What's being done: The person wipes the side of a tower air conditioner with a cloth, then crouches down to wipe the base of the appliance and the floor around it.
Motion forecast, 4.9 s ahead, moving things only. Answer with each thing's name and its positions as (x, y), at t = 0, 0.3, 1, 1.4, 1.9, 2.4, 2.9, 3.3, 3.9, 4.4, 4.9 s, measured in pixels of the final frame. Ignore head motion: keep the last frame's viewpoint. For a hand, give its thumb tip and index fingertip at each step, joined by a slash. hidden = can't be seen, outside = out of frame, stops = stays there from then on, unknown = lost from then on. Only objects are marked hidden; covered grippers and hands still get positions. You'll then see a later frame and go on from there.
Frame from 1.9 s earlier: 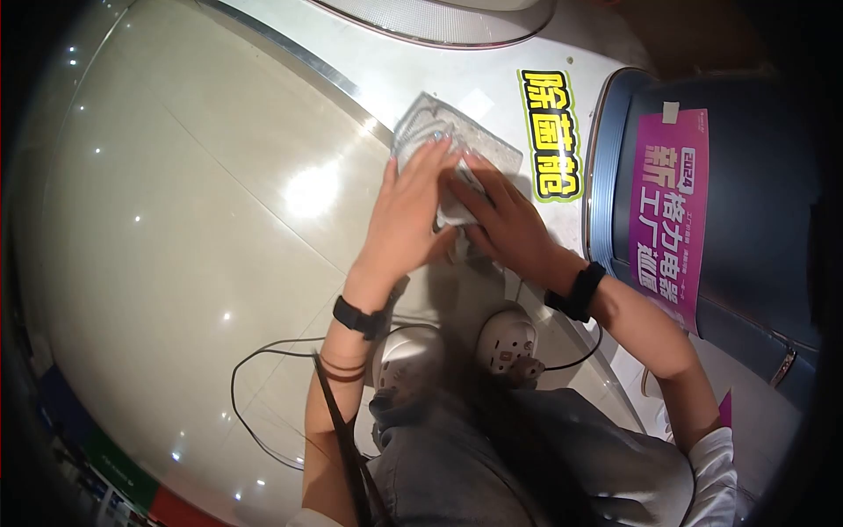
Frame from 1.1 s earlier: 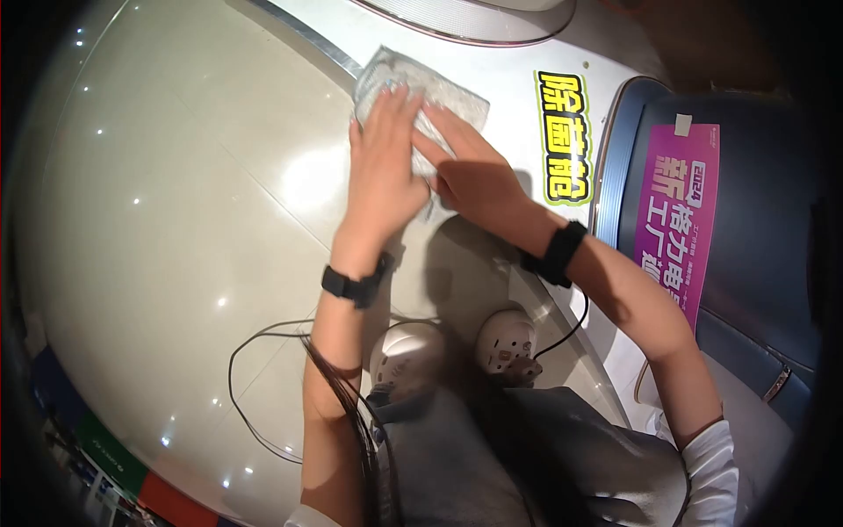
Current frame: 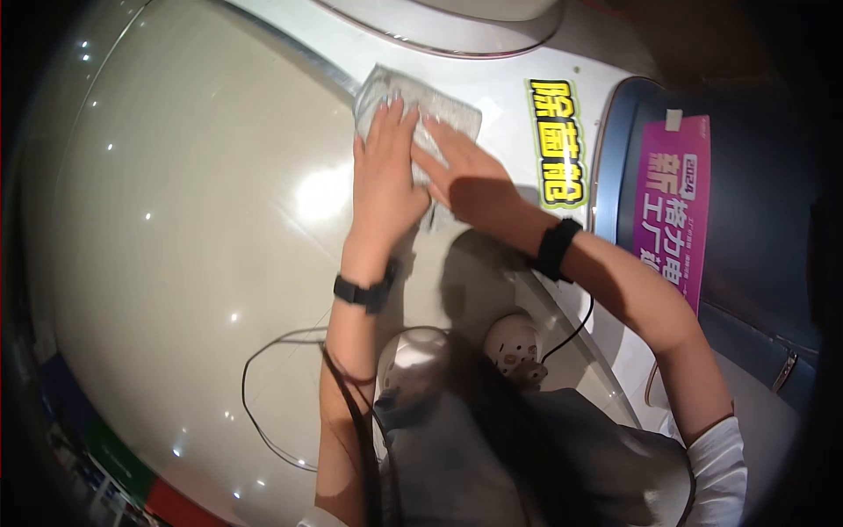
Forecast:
light gray cleaning cloth: (414, 129) (453, 155) (453, 160) (456, 171) (438, 113) (469, 149) (475, 168) (462, 114) (466, 132) (485, 174) (442, 107)
left hand: (417, 173)/(419, 112) (497, 240)/(542, 163) unknown
right hand: (431, 179)/(411, 143) (469, 215)/(455, 183) (478, 210)/(453, 178) (476, 219)/(467, 173) (461, 136)/(459, 97) (494, 191)/(496, 145) (501, 215)/(502, 168) (498, 143)/(502, 101) (496, 170)/(501, 126) (488, 254)/(498, 190) (445, 184)/(468, 102)

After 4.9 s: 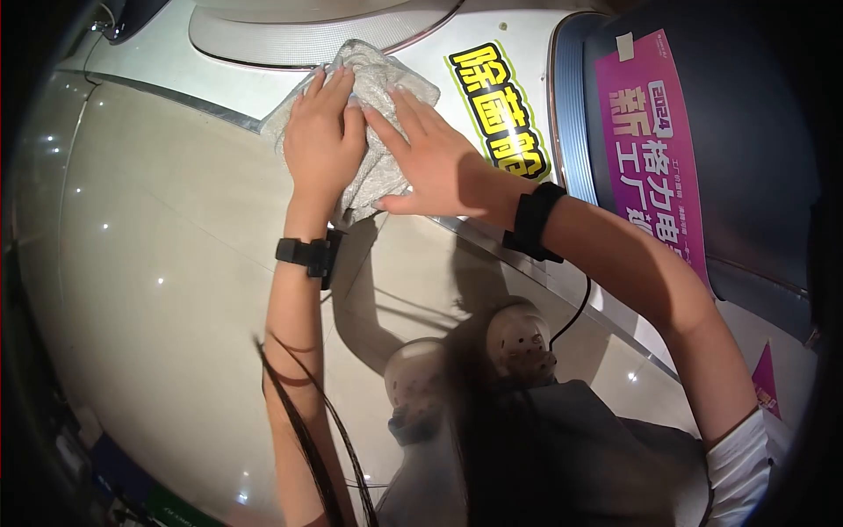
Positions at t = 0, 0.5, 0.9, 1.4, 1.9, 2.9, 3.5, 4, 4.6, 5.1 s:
light gray cleaning cloth: (352, 124) (402, 159) (299, 126) (404, 157) (300, 119) (423, 167) (313, 125) (451, 200) (331, 141) (264, 98)
left hand: (352, 103)/(352, 74) (391, 180)/(386, 132) (288, 115)/(275, 81) (411, 173)/(394, 127) (285, 99)/(272, 74) (424, 188)/(404, 143) (299, 111)/(279, 89) (446, 226)/(432, 181) (335, 156)/(320, 118) (240, 92)/(201, 104)
right hand: (382, 200)/(376, 108) (431, 281)/(417, 194) (340, 186)/(306, 120) (439, 247)/(423, 153) (314, 182)/(297, 93) (440, 260)/(434, 192) (337, 189)/(316, 110) (474, 276)/(463, 229) (355, 198)/(331, 116) (273, 161)/(245, 94)

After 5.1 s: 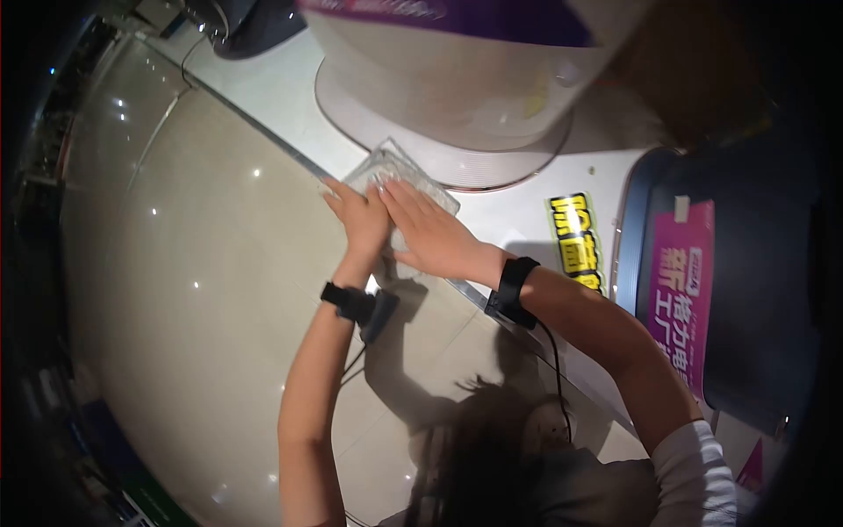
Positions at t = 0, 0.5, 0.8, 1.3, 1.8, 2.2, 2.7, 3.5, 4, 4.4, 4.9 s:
light gray cleaning cloth: (395, 200) (364, 188) (366, 188) (301, 150) (293, 133) (326, 167) (328, 159) (405, 199) (407, 195) (415, 204) (430, 213)
right hand: (397, 261)/(385, 197) (370, 248)/(357, 188) (361, 250)/(355, 186) (308, 186)/(298, 140) (292, 163)/(285, 125) (332, 218)/(325, 168) (343, 202)/(336, 163) (420, 242)/(437, 187) (410, 229)/(423, 171) (422, 238)/(447, 187) (438, 247)/(459, 200)

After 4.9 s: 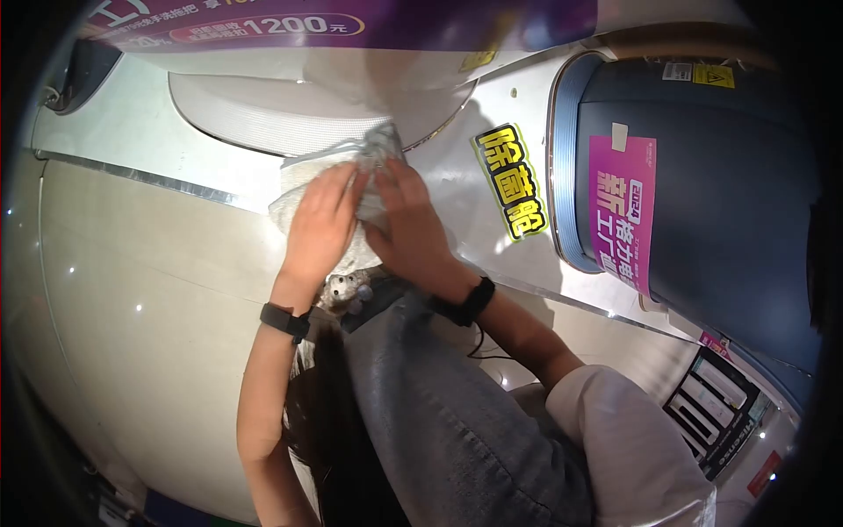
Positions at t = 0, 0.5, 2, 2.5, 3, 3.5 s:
light gray cleaning cloth: (345, 198) (314, 184) (232, 166) (365, 190) (257, 179) (207, 178)
left hand: (342, 205)/(358, 168) (304, 195)/(304, 154) (216, 177)/(210, 132) (368, 235)/(376, 178) (260, 214)/(252, 163) (198, 198)/(198, 168)
right hand: (365, 228)/(374, 174) (329, 215)/(328, 160) (236, 181)/(224, 135) (389, 223)/(395, 171) (287, 224)/(262, 180) (271, 230)/(236, 196)

